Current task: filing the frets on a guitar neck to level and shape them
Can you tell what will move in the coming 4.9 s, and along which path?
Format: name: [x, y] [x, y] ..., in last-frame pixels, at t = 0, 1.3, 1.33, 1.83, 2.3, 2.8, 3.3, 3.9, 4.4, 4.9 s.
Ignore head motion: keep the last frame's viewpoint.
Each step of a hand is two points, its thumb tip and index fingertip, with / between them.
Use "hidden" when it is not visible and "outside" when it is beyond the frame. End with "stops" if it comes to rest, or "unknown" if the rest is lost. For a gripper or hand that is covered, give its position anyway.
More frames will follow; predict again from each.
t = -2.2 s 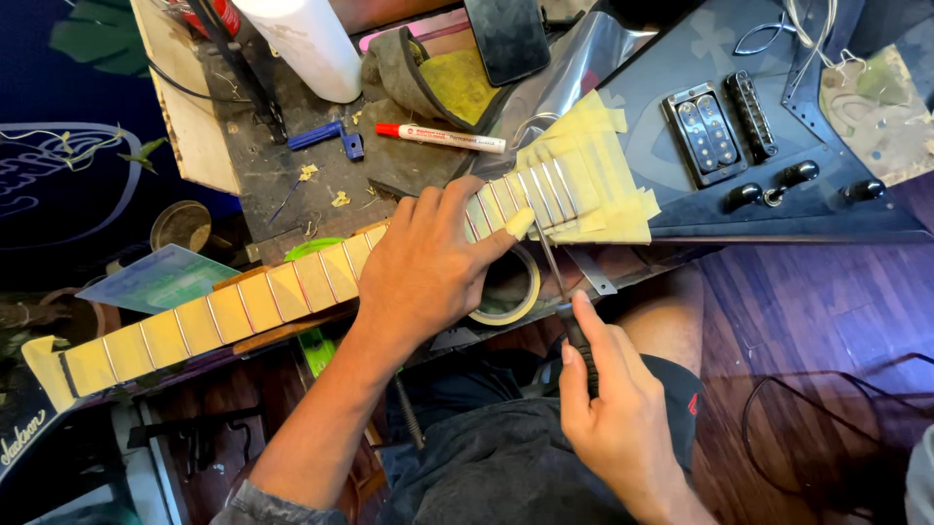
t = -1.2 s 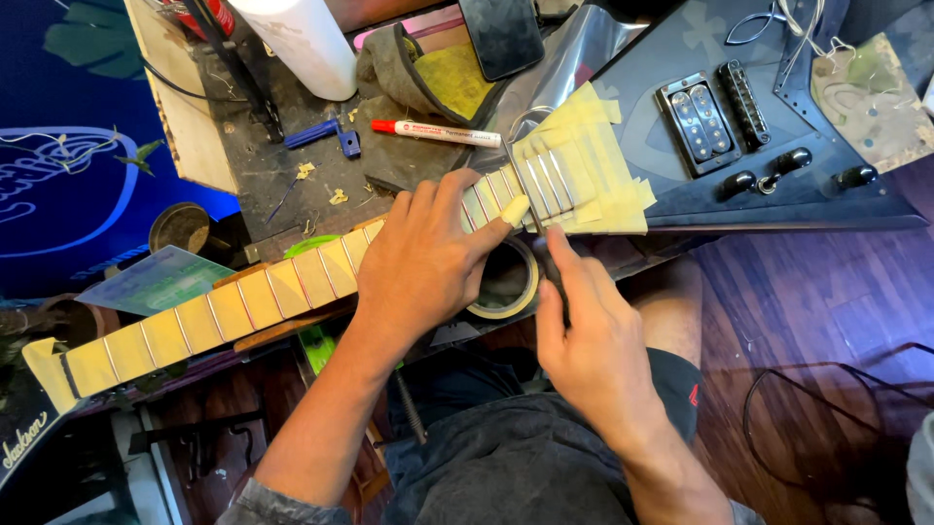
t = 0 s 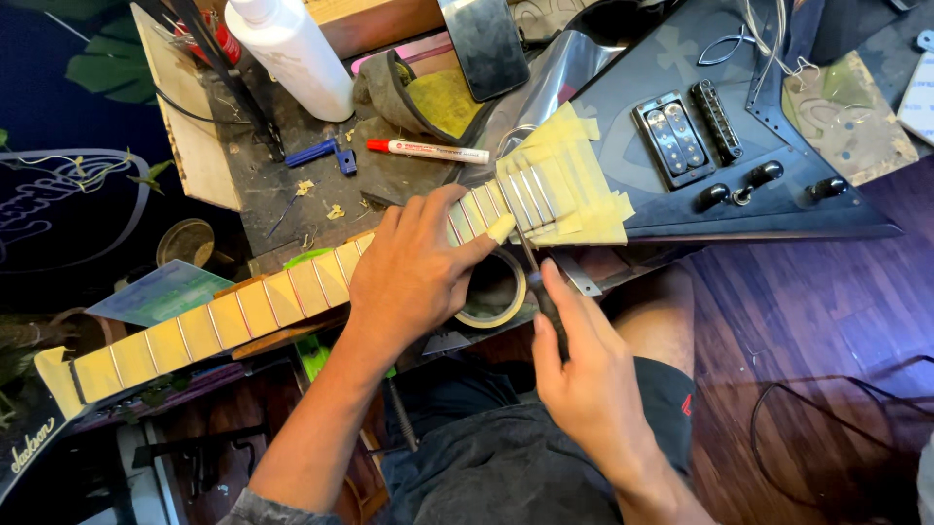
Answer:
fret file with black and blue handle: [533, 268] [527, 246] [528, 246] [525, 248] [552, 308] [550, 308] [550, 308] [525, 246] [571, 289] [553, 307]
right hand: [543, 321]/[549, 266] [526, 293]/[530, 233] [530, 301]/[532, 239] [523, 300]/[531, 238] [563, 359]/[569, 308] [561, 362]/[567, 311] [561, 361]/[567, 309] [534, 296]/[542, 241] [588, 341]/[590, 284] [569, 355]/[565, 307]

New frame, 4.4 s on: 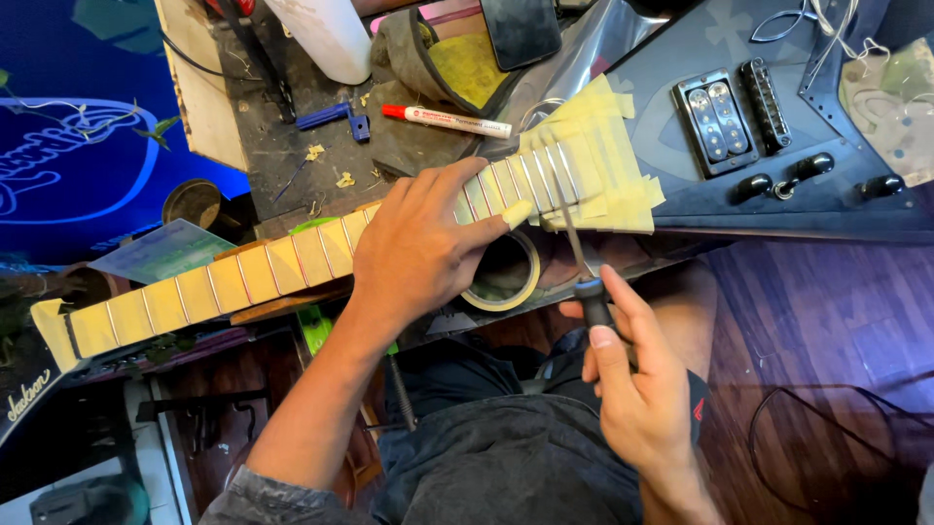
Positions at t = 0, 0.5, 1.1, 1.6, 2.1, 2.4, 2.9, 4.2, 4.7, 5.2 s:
fret file with black and blue handle: [585, 274] [565, 292] [547, 241] [547, 241] [550, 244] [564, 281] [569, 289] [555, 265] [548, 274] [563, 290]
right hand: [600, 330]/[607, 270] [579, 343]/[578, 293] [555, 291]/[558, 238] [557, 292]/[561, 238] [563, 296]/[569, 242] [588, 337]/[580, 278] [593, 341]/[588, 284] [554, 316]/[554, 257] [549, 325]/[548, 271] [573, 342]/[578, 290]

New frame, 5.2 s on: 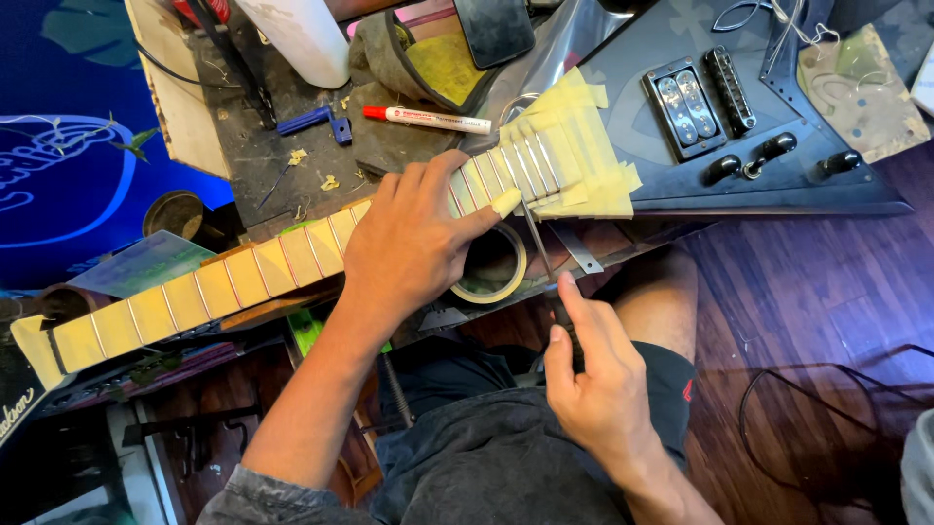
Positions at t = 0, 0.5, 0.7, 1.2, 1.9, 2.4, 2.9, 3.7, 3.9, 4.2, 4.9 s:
fret file with black and blue handle: [550, 277] [536, 233] [542, 257] [550, 272] [546, 274] [539, 252] [531, 230] [551, 276] [525, 210] [549, 276] [551, 276]
right hand: [563, 327]/[565, 276] [545, 286]/[549, 232] [554, 312]/[556, 252] [559, 327]/[564, 270] [558, 328]/[560, 272] [549, 307]/[554, 250] [541, 286]/[548, 227] [563, 321]/[560, 273] [538, 253]/[535, 200] [566, 330]/[562, 279] [568, 330]/[564, 277]

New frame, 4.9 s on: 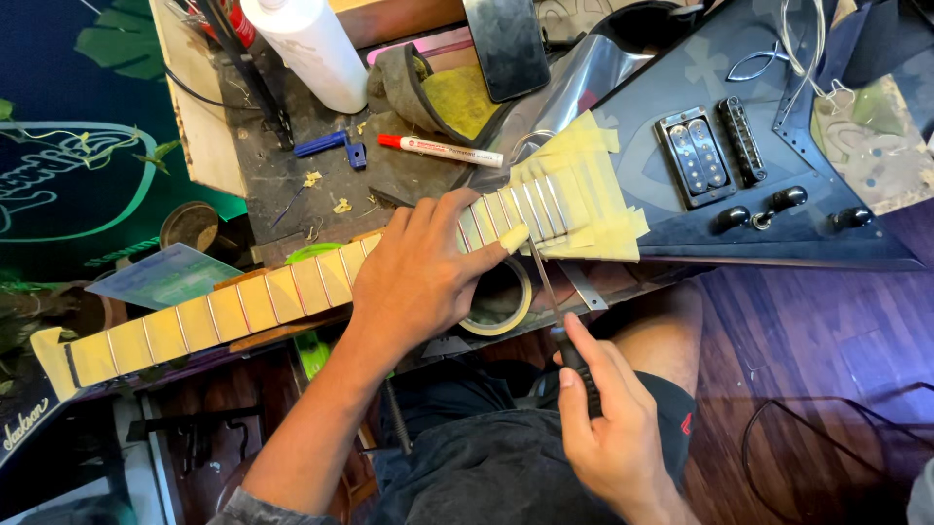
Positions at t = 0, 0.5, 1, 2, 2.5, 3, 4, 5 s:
fret file with black and blue handle: [558, 316] [553, 266] [540, 275] [538, 260] [542, 263] [550, 280] [554, 299] [560, 298]
left hand: [468, 274]/[502, 247] [472, 271]/[502, 259] [469, 272]/[501, 252] [479, 261]/[503, 250] [480, 269]/[499, 246] [472, 274]/[490, 252] [476, 270]/[501, 249] [482, 260]/[497, 261]
right hand: [571, 372]/[570, 318] [571, 315]/[568, 262] [548, 327]/[551, 273] [559, 309]/[552, 255] [565, 313]/[559, 262] [575, 330]/[563, 278] [576, 351]/[570, 295] [580, 355]/[575, 299]

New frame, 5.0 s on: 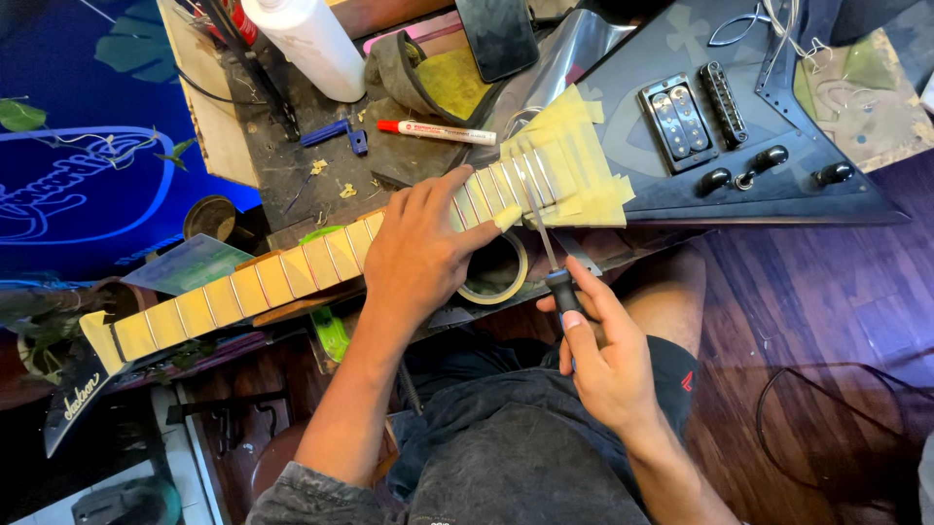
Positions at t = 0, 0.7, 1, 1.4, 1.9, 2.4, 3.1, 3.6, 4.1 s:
fret file with black and blue handle: [553, 264] [547, 247] [556, 287] [552, 282] [546, 268] [546, 257] [552, 290] [543, 268] [534, 246]
left hand: [479, 232]/[492, 233] [465, 241]/[493, 232] stops
right hand: [574, 316]/[567, 264] [571, 287]/[560, 240] [582, 333]/[571, 284] [578, 328]/[566, 279] [568, 309]/[557, 262] [568, 298]/[562, 249] [565, 341]/[559, 295] [558, 314]/[550, 268] [546, 298]/[540, 247]

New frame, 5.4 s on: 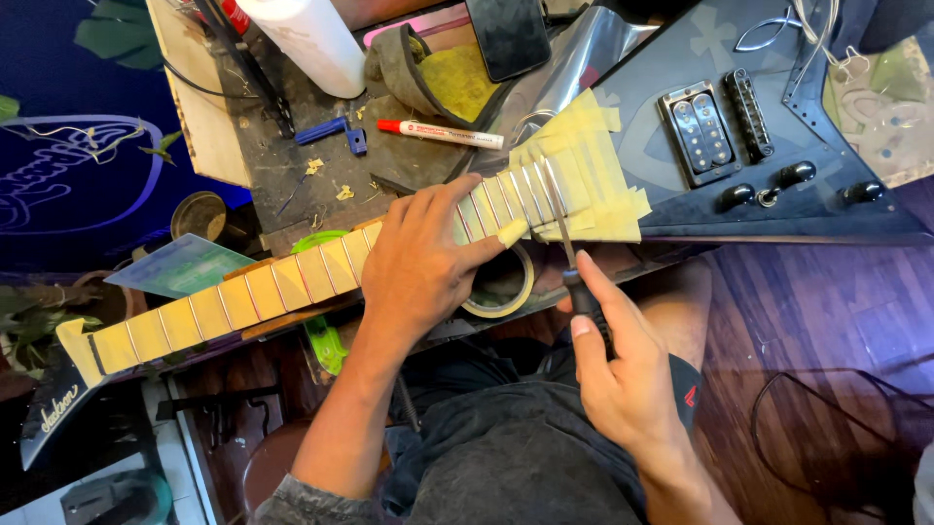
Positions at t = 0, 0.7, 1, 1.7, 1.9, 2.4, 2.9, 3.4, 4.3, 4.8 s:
fret file with black and blue handle: [571, 262] [529, 235] [560, 302] [542, 250] [554, 289] [551, 286] [548, 280] [600, 350] [553, 301] [539, 247]
right hand: [583, 320]/[582, 257] [537, 281]/[537, 224] [580, 355]/[574, 299] [558, 303]/[560, 246] [571, 344]/[571, 286] [565, 340]/[568, 280] [562, 332]/[564, 275] [615, 408]/[619, 348] [555, 350]/[555, 299] [542, 298]/[546, 243]

